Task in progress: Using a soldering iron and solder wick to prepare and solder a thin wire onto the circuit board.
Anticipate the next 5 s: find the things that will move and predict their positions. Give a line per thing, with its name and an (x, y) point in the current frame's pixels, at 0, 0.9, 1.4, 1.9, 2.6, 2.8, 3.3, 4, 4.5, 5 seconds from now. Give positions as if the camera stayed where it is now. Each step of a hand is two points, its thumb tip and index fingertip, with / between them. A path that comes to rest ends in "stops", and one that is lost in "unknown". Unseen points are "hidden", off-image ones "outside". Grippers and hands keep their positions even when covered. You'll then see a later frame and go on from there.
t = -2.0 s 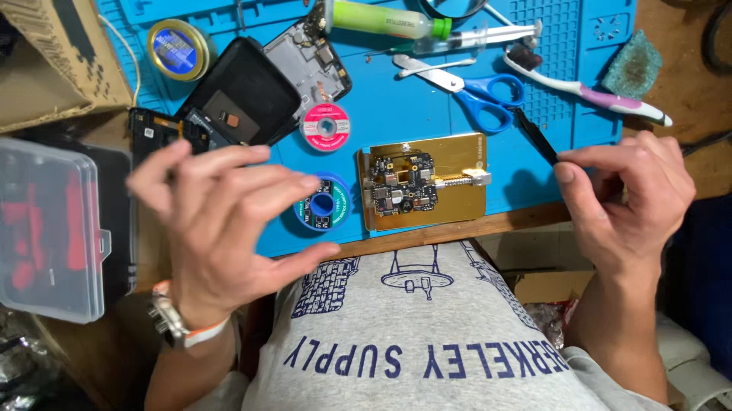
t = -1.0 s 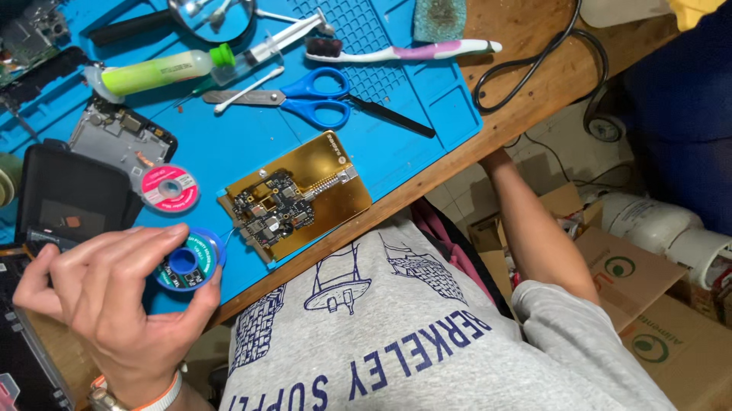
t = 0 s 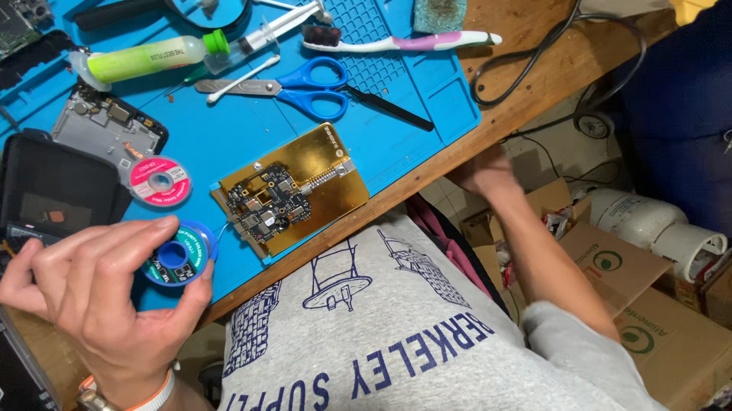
blue solder wire spool: (176, 253) (170, 260) (161, 286) (186, 253) (198, 230) (214, 233) (234, 247) (246, 248) (248, 250) (243, 247)
soldering iron with teal grip: hidden (543, 198) (561, 191) (418, 167) (413, 178) (412, 181) (402, 190) (395, 191) stops
left hand: (209, 253)/(170, 229) (205, 260)/(160, 233) (202, 314)/(137, 271) (215, 273)/(175, 240) (224, 258)/(164, 217) (227, 272)/(193, 225) (252, 287)/(207, 235) (260, 284)/(221, 239) (263, 280)/(226, 242) (261, 272)/(225, 237)
right hand: (443, 161)/(449, 162) (510, 225)/(491, 225) (564, 205)/(530, 180) (428, 177)/(435, 153) (416, 186)/(437, 161) (418, 187)/(435, 161) (406, 195)/(422, 172) (398, 196)/(415, 173) (387, 197)/(407, 175) (392, 196)/(413, 175)

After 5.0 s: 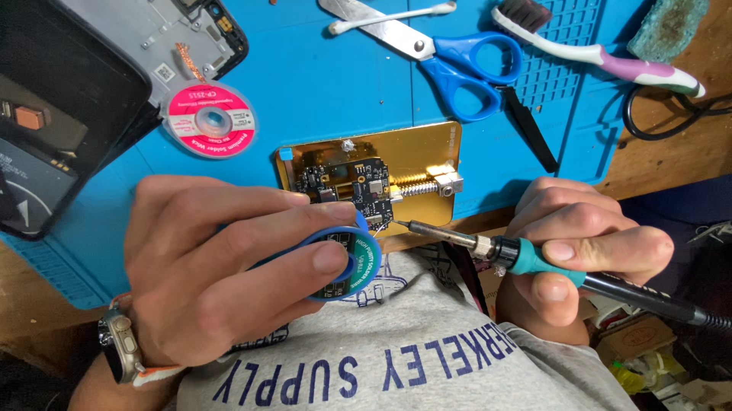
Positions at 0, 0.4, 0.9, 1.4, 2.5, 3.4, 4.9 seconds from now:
blue solder wire spool: (339, 260) (339, 260) (337, 261) (337, 264) (253, 238) (246, 238) (245, 241)
left hand: (339, 287)/(330, 250) (334, 292)/(327, 250) (334, 304)/(329, 251) (334, 307)/(327, 255) (291, 287)/(199, 196) (231, 273)/(223, 222) (241, 257)/(193, 222)
right hand: (550, 275)/(574, 252) (551, 276)/(575, 253) (551, 278)/(575, 255) (549, 278)/(571, 254) (534, 282)/(559, 264) stops

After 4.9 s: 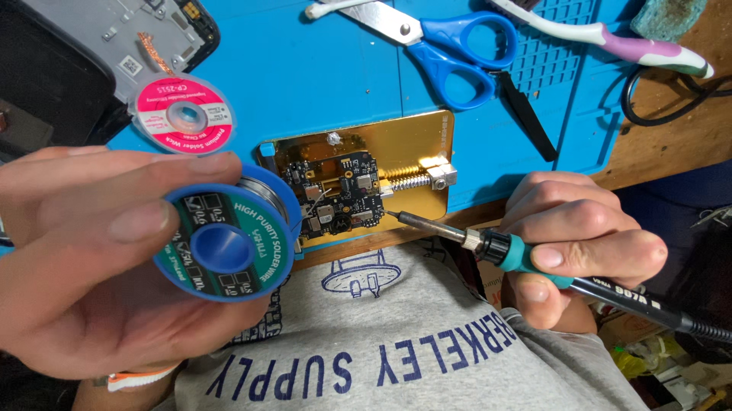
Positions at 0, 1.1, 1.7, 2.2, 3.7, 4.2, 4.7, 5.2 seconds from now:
blue solder wire spool: (229, 237) (226, 242) (228, 243) (229, 244) (309, 272) (320, 265) (325, 263) (269, 259)
left hand: (227, 254)/(168, 220) (255, 329)/(164, 214) (261, 325)/(166, 217) (261, 327)/(167, 220) (300, 322)/(273, 270) (327, 296)/(304, 250) (330, 291)/(309, 247) (290, 344)/(227, 248)
right hand: (530, 280)/(561, 258) (529, 280)/(559, 256) (529, 279)/(557, 256) (531, 283)/(561, 257) (547, 289)/(581, 260) (546, 293)/(579, 263) (547, 292)/(581, 261) (533, 285)/(564, 258)

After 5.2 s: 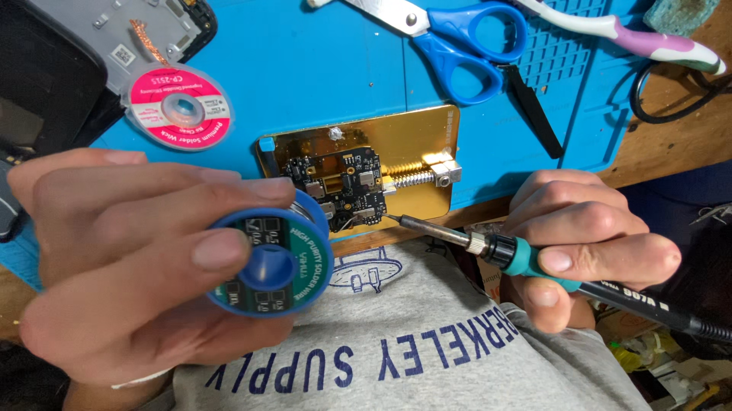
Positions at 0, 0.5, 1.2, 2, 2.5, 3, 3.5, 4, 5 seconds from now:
blue solder wire spool: (271, 258) (258, 254) (259, 254) (257, 256) (258, 255) (250, 256) (200, 254) (154, 219) (154, 219)
soldering iron with teal grip: (536, 261) (536, 260) (535, 260) (535, 260) (534, 260) (560, 262) (549, 261) (562, 262) (563, 274)
pink and white solder wick spool: (181, 108) (181, 108) (181, 108) (181, 108) (181, 108) (181, 108) (181, 108) (181, 108) (364, 295)
left hand: (292, 342)/(228, 247) (293, 338)/(212, 236) (289, 340)/(214, 241) (288, 342)/(213, 241) (290, 340)/(212, 240) (291, 346)/(197, 247) (243, 287)/(117, 248) (233, 271)/(108, 195) (400, 349)/(387, 368)
right hand: (539, 286)/(571, 259) (539, 285)/(571, 258) (538, 281)/(572, 258) (538, 281)/(572, 258) (533, 281)/(568, 258) (566, 280)/(596, 261) (615, 300)/(569, 262) (595, 309)/(573, 265) (481, 315)/(575, 325)

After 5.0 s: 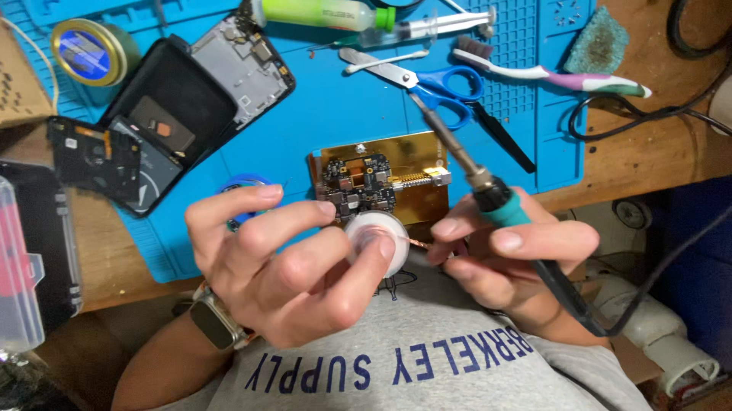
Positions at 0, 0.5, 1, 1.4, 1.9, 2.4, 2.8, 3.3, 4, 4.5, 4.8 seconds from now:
soldering iron with teal grip: (506, 215) (489, 205) (505, 206) (505, 238) (498, 244) (493, 245) stops
pink and white solder wick spool: (376, 243) (380, 251) (363, 259) (377, 250) (376, 247) (378, 245) stops
left hand: (391, 234)/(383, 244) (388, 246)/(390, 249) (370, 241)/(366, 242) (392, 236)/(378, 239) (390, 230)/(368, 247) (390, 227)/(373, 236) (393, 236)/(382, 234) stops
right hand: (461, 260)/(512, 241) (440, 248)/(487, 226) (539, 252)/(507, 231) (512, 255)/(537, 233) (509, 260)/(519, 240) (503, 260)/(516, 243) stops

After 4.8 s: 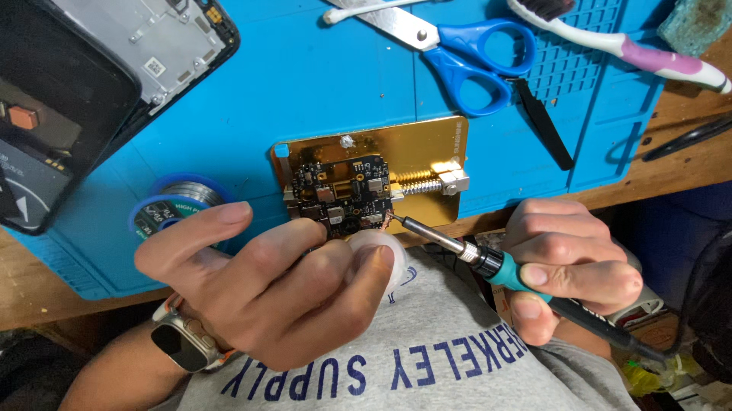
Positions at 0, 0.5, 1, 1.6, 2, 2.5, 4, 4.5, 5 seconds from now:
soldering iron with teal grip: (515, 275) (512, 276) (514, 275) (573, 264) (544, 275) (537, 275) (521, 274) stops
pink and white solder wick spool: (375, 261) (376, 261) (376, 259) (380, 278) (380, 267) (380, 264) stops
left hand: (396, 263)/(381, 261) (398, 260)/(386, 258) (393, 260)/(383, 257) (395, 289)/(392, 290) (394, 274)/(386, 274) (399, 267)/(381, 270) (400, 263)/(388, 272) stops
right hand: (529, 295)/(547, 276) (529, 293)/(541, 276) (533, 294)/(545, 276) (591, 286)/(611, 263) (560, 295)/(584, 274) (549, 300)/(569, 274) (537, 292)/(560, 274) stops

